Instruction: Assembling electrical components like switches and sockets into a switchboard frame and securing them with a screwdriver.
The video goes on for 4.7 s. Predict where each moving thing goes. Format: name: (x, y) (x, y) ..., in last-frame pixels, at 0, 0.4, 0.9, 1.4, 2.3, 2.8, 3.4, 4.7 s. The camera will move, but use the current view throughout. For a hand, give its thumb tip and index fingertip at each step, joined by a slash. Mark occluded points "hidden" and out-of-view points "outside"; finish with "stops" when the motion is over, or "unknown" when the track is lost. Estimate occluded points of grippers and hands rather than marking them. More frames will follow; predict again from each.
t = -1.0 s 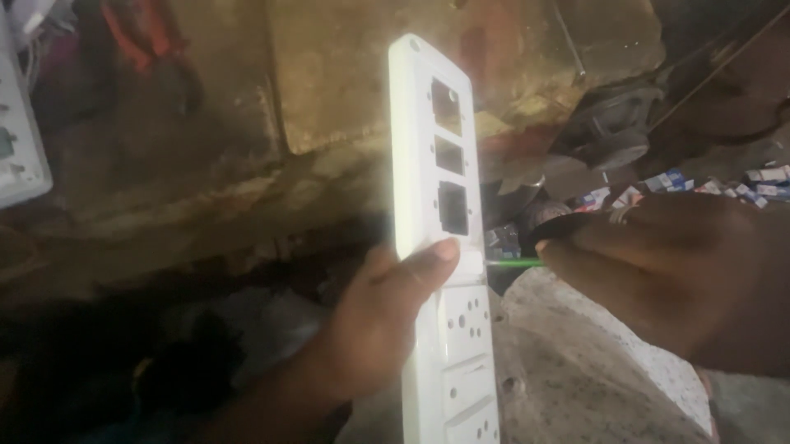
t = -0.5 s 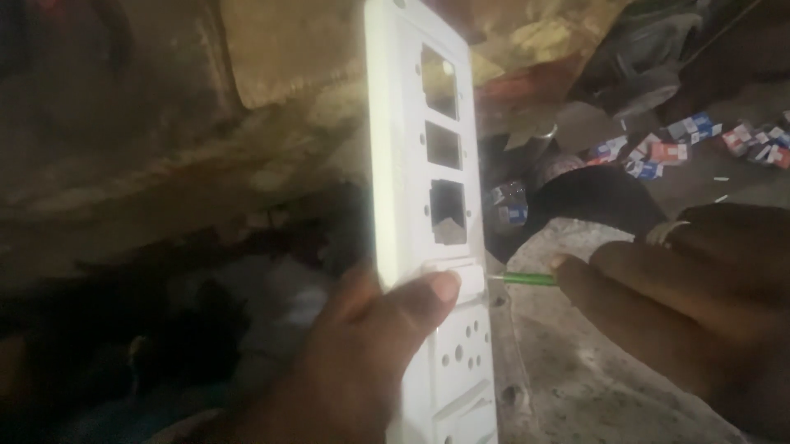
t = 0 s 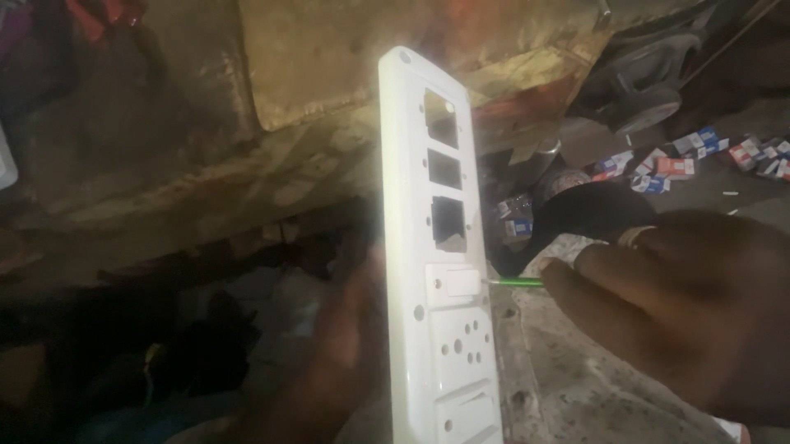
green screwdriver: (531, 282) (535, 288) (534, 295) (548, 285) (559, 287) (535, 271) (537, 274) (547, 254)
left hand: (374, 275)/(428, 275) (430, 320)/(451, 301) (435, 304)/(452, 284) (427, 289)/(443, 269) (381, 245)/(394, 234) (419, 265)/(438, 253) (422, 262)/(447, 251) (401, 269)/(438, 263)
right hand: (620, 322)/(564, 270) (608, 316)/(579, 281) (600, 340)/(566, 294) (592, 301)/(580, 268) (591, 300)/(570, 268) (617, 299)/(573, 265) (572, 282)/(565, 285) (612, 296)/(570, 250)

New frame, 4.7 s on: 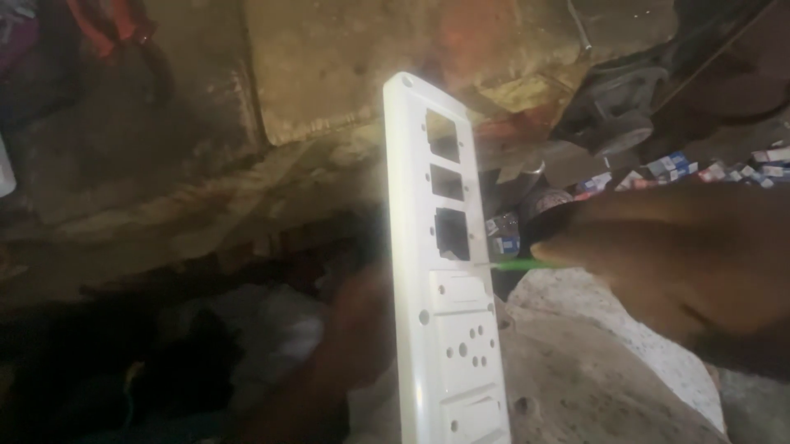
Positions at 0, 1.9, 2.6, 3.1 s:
white switchboard panel with switches and sockets: (444, 269) (438, 258) (478, 257) (479, 253)
green screwdriver: (533, 264) (499, 274) (534, 260) (535, 258)
left hand: (401, 284)/(434, 279) (417, 359)/(431, 318) (442, 277)/(457, 274) (458, 276)/(472, 275)
right hand: (592, 299)/(553, 260) (584, 299)/(574, 265) (608, 258)/(566, 227) (596, 262)/(573, 239)

